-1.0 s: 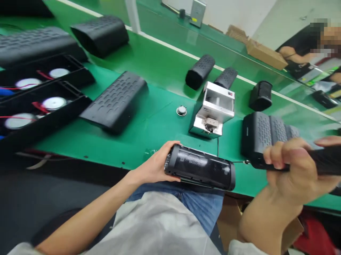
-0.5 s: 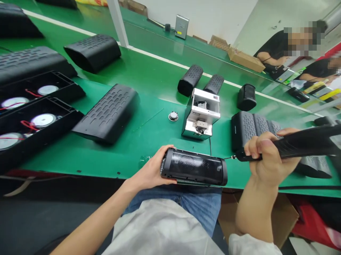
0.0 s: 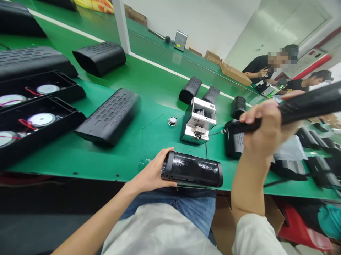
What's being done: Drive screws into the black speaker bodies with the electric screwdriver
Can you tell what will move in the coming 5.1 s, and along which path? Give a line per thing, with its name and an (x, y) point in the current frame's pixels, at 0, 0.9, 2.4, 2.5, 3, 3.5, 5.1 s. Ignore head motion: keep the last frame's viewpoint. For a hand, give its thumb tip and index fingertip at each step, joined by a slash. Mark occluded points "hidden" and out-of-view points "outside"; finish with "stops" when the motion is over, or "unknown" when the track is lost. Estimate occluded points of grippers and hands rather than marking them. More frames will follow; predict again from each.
black electric screwdriver: (290, 110) (266, 100) (206, 192) (196, 194) (241, 135) (264, 104) hidden
left hand: (176, 182)/(175, 149) (179, 184)/(176, 145) (181, 189)/(179, 147) (181, 190)/(179, 146) (180, 185)/(178, 147) (179, 184)/(176, 146) (181, 186)/(178, 146)
right hand: (270, 106)/(291, 100) (247, 99)/(264, 91) (191, 171)/(234, 199) (188, 170)/(214, 203) unknown

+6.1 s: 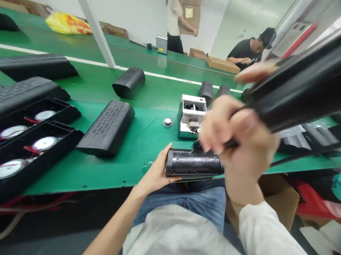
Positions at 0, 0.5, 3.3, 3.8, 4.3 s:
black electric screwdriver: (277, 103) (233, 69) hidden (218, 153) (267, 114)
right hand: (205, 111)/(229, 86) (206, 80)/(216, 80) unknown

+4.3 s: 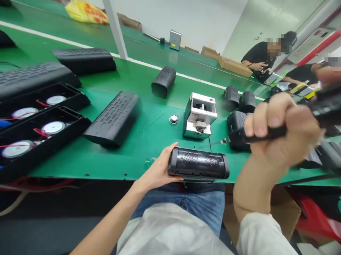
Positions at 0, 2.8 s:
black electric screwdriver: (301, 120) (291, 125)
right hand: (280, 107)/(284, 97) (292, 96)/(332, 87)

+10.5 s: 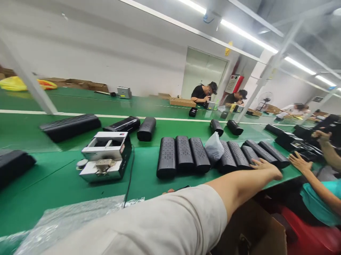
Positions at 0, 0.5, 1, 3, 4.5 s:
black electric screwdriver: hidden (167, 204) (176, 203) (114, 144) (97, 135)
black speaker body: (147, 129) (152, 128) (158, 128) (75, 227) (68, 235)

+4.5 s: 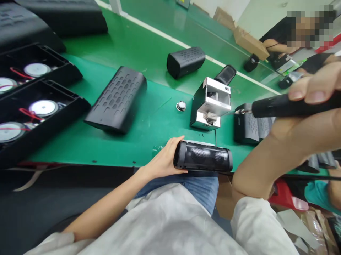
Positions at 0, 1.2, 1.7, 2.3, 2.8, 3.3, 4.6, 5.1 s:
black electric screwdriver: (301, 105) (302, 73) (284, 79) (252, 90) (237, 97) (290, 101) (275, 100) hidden
right hand: outside (271, 66)/(287, 68) unknown

